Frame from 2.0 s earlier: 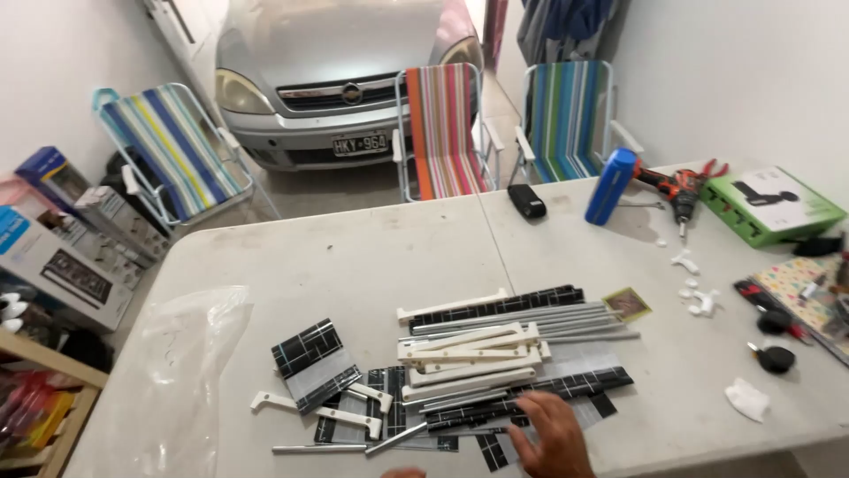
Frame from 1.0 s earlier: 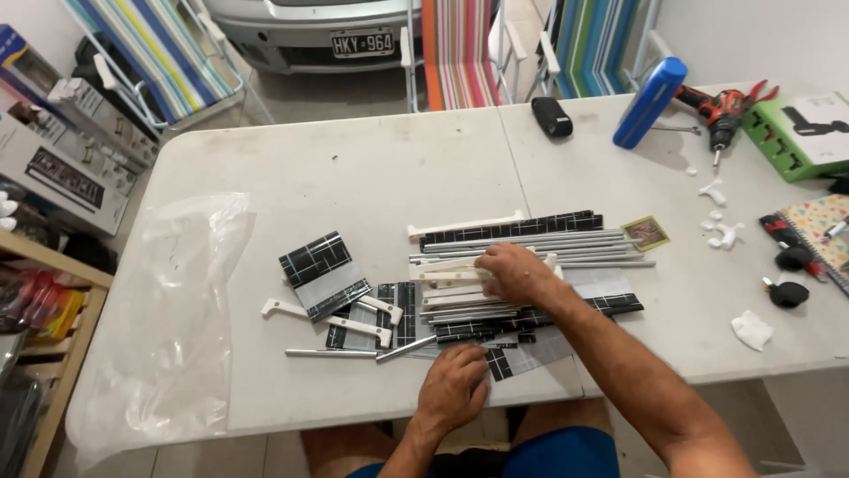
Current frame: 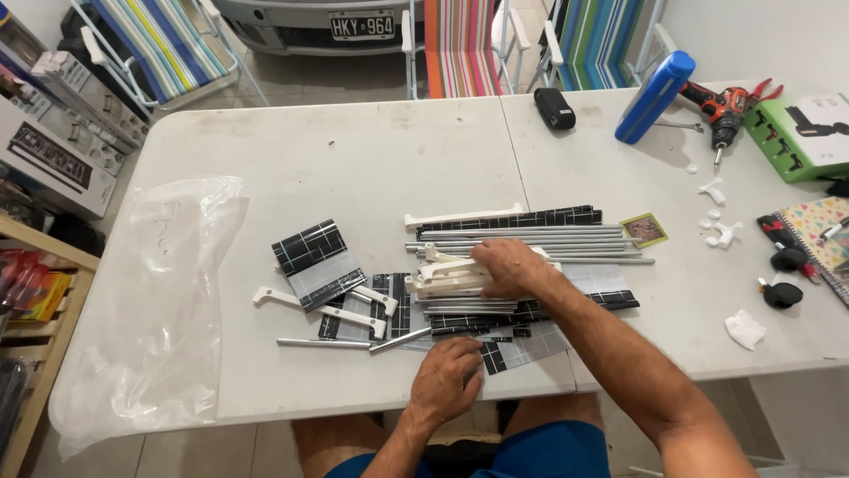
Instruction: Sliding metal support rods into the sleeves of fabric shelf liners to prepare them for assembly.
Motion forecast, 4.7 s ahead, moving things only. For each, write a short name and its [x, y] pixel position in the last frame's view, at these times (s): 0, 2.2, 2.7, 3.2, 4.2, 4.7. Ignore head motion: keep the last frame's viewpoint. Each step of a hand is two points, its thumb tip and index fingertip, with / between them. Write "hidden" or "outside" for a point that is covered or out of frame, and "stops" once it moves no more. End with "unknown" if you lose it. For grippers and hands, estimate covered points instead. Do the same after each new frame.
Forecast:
bunch of white plastic brackets: [475, 272] [523, 126] [577, 134] stops
white plastic bracket: [464, 215] [464, 215] [464, 215] [464, 215] [363, 267] [326, 319]
right hand: [482, 291]/[484, 272] [531, 123]/[540, 113] [511, 119]/[528, 96] [529, 160]/[531, 132] [386, 280]/[388, 282] [361, 321]/[370, 313]

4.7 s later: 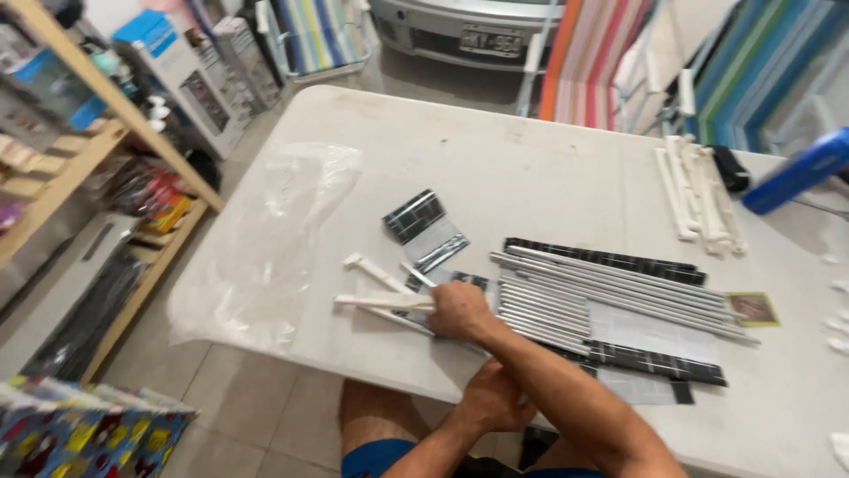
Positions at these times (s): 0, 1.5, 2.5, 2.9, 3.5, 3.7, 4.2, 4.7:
large black and grey fabric liner: [617, 323] [614, 323] [586, 269] [588, 263] [615, 309] [622, 300] [641, 295] [637, 298]
pile of long metal rods: [617, 289] [613, 285] [605, 257] [611, 252] [629, 287] [634, 286] [654, 286] [656, 294]
small black and grey fabric liner: hidden hidden [510, 231] [513, 221] [518, 266] stops
left hand: [533, 400]/[533, 386] [541, 398]/[540, 388] [537, 394]/[538, 371] [537, 393]/[538, 367] [545, 396]/[550, 343] [555, 374]/[558, 325] [565, 363]/[573, 314] [551, 352]/[554, 328]
right hand: [432, 314]/[441, 310] [622, 268]/[613, 247] [618, 231]/[616, 232] [626, 230]/[631, 219] [649, 271]/[654, 257] [664, 269]/[664, 266] [567, 291]/[568, 284] [579, 273]/[581, 276]

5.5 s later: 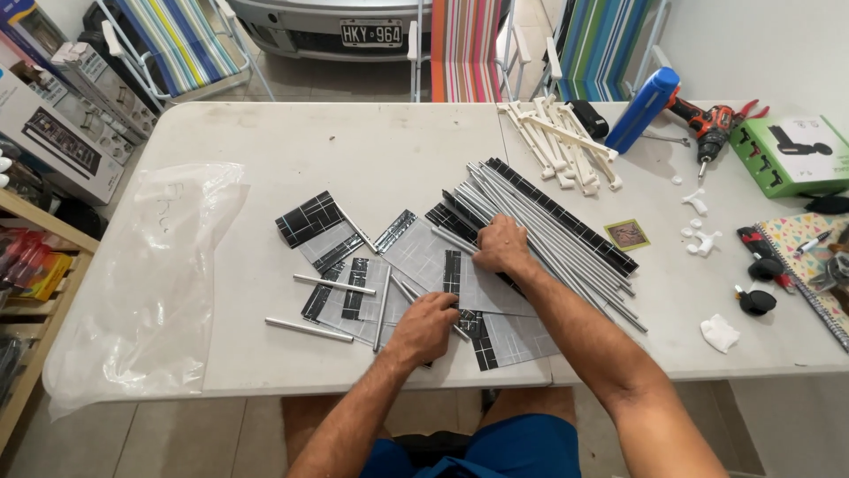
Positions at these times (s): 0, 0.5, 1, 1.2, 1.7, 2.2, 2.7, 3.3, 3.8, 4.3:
short metal rod: [309, 329] [309, 329] [309, 329] [309, 329] [320, 334] [356, 280] [457, 272] [535, 250] [535, 225] hidden
short metal rod: [334, 284] [334, 284] [334, 284] [323, 287] [310, 323] [347, 271] [458, 271] [538, 249] [537, 223] hidden
short metal rod: [382, 308] [382, 308] [382, 308] [382, 308] [382, 308] [413, 303] [477, 280] [568, 249] [557, 219] hidden
short metal rod: [356, 227] [356, 227] [356, 227] [356, 227] [354, 230] [399, 257] [468, 265] [547, 244] [544, 220] hidden
short metal rod: [431, 308] [407, 309] [369, 255] [300, 277] [273, 320] [330, 273] [469, 270] [566, 242] [558, 214] hidden
short metal rod: [458, 242] [443, 264] [430, 256] [383, 250] [379, 256] [376, 261] [487, 265] [598, 233] [576, 204] hidden
left hand: [451, 322]/[459, 323] [419, 322]/[421, 325] [368, 256]/[378, 256] [313, 286]/[325, 278] [304, 330]/[314, 320] [343, 286]/[334, 285] [469, 282]/[457, 282] [544, 280]/[530, 247] [509, 274]/[482, 274] [530, 257]/[517, 259]
right hand: [474, 254]/[481, 251] [470, 295]/[468, 282] [459, 275]/[464, 270] [419, 264]/[427, 262] [377, 252]/[380, 247] [406, 289]/[428, 282] [456, 252]/[451, 267] [515, 230]/[514, 231] [537, 234]/[538, 215] [556, 223]/[566, 218]

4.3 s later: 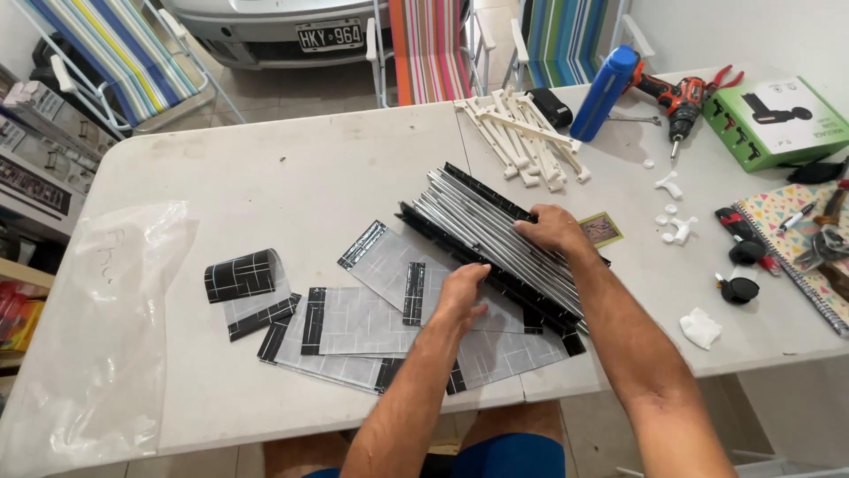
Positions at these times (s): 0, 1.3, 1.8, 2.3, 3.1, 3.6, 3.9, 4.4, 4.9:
large black and grey fabric liner: [504, 252] [431, 156] [422, 170] stops
pile of long metal rods: [507, 242] [445, 172] [437, 174] stops
small black and grey fabric liner: [474, 299] [474, 299] [474, 299] [436, 312] [415, 317] [422, 309] [405, 313] [388, 308] [404, 308]
small black and grey fabric liner: [511, 356] [511, 356] [511, 356] [511, 356] [464, 374] [464, 370] [466, 369] [474, 365] [488, 409]
left hand: [490, 263]/[481, 264] [454, 327]/[441, 288] [454, 330]/[440, 289] [395, 300]/[403, 275] [366, 293]/[386, 296] [386, 293]/[398, 283] [390, 304]/[403, 272] [377, 297]/[382, 289] [391, 298]/[393, 289]
right hand: [516, 223]/[529, 215] [423, 167]/[451, 149] [469, 183]/[493, 168] [472, 353]/[483, 324] [491, 336]/[504, 319] [495, 334]/[511, 315] [498, 334]/[515, 313] [507, 353]/[540, 314] [514, 380]/[509, 348]

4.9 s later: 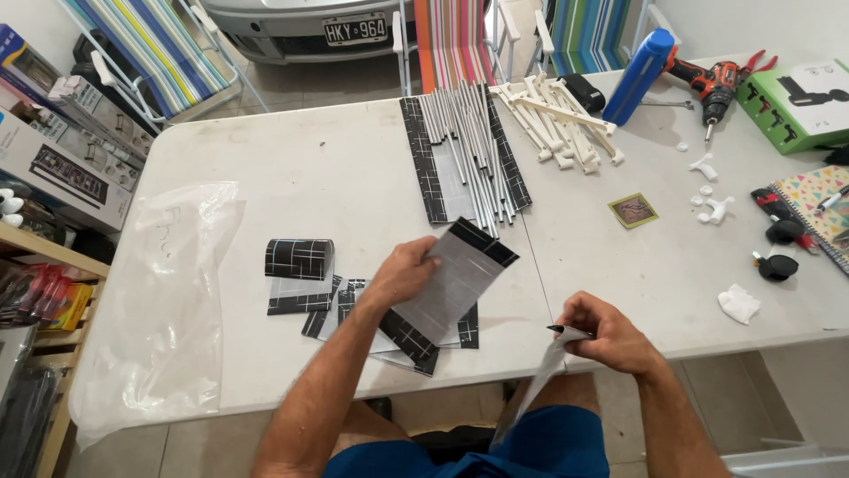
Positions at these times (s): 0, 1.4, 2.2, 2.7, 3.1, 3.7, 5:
curled black and grey fabric liner: [300, 275] [300, 275] [300, 275] [300, 275] [300, 275] [300, 275] [444, 310]
small black and grey fabric liner: [448, 285] [479, 321] [423, 327] [443, 316] [439, 294] [439, 305] hidden
small black and grey fabric liner: [537, 378] [482, 323] [425, 329] [443, 318] [439, 297] [439, 306] hidden
small black and grey fabric liner: [384, 255] [384, 255] [418, 332] [439, 319] [436, 297] [433, 306] hidden
small black and grey fabric liner: [405, 321] [405, 321] [408, 333] [428, 321] [428, 299] [419, 305] hidden
small black and grey fabric liner: [374, 341] [374, 341] [425, 349] [447, 324] [439, 297] [438, 306] hidden
left hand: [443, 271]/[443, 264] [416, 337]/[418, 312] [376, 341]/[344, 329] [387, 323]/[392, 314] [391, 318]/[386, 309] [363, 305]/[351, 292] [366, 286]/[370, 277]
right hand: [562, 352]/[557, 321] [530, 311]/[544, 292] [483, 335]/[493, 308] [482, 308]/[505, 249] [486, 296]/[495, 282] [487, 311]/[501, 269] [512, 292]/[516, 267]

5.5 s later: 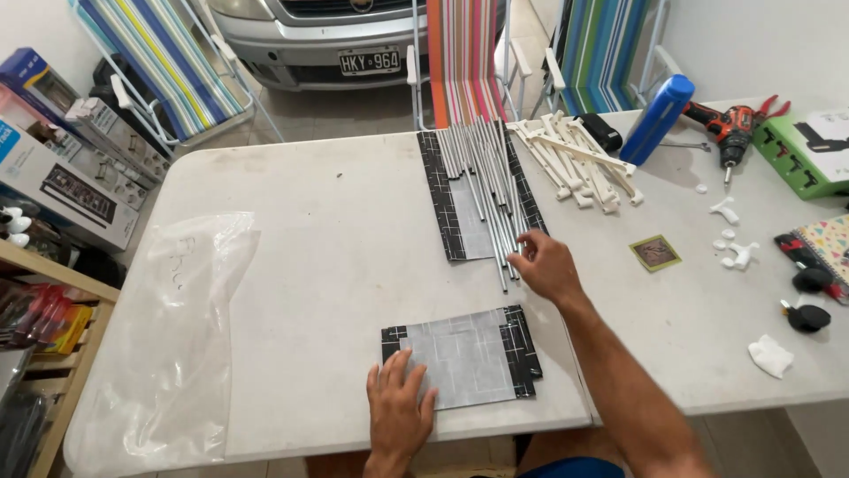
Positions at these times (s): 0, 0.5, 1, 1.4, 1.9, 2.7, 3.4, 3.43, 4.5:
curled black and grey fabric liner: [458, 361] [463, 361] [463, 361] [463, 361] [463, 361] [465, 348] [428, 364] [430, 366] [443, 371]
bunch of short metal rods: [454, 151] [451, 149] [448, 159] [435, 166] [505, 248] [559, 334] [468, 308] [466, 308] [502, 306]
left hand: [433, 390]/[426, 371] [428, 387]/[423, 382] [435, 379]/[422, 380] [438, 383]/[426, 386] [436, 391]/[428, 369] [452, 374]/[429, 330] [415, 377]/[379, 359] [411, 376]/[376, 355] [441, 319]/[440, 302]
right hand: [508, 257]/[516, 245] [445, 174]/[453, 160] [437, 163]/[452, 161] [434, 169]/[436, 176] [494, 255]/[495, 262] [547, 341]/[548, 341] [466, 319]/[466, 327] [466, 319]/[465, 326] [514, 303]/[513, 296]

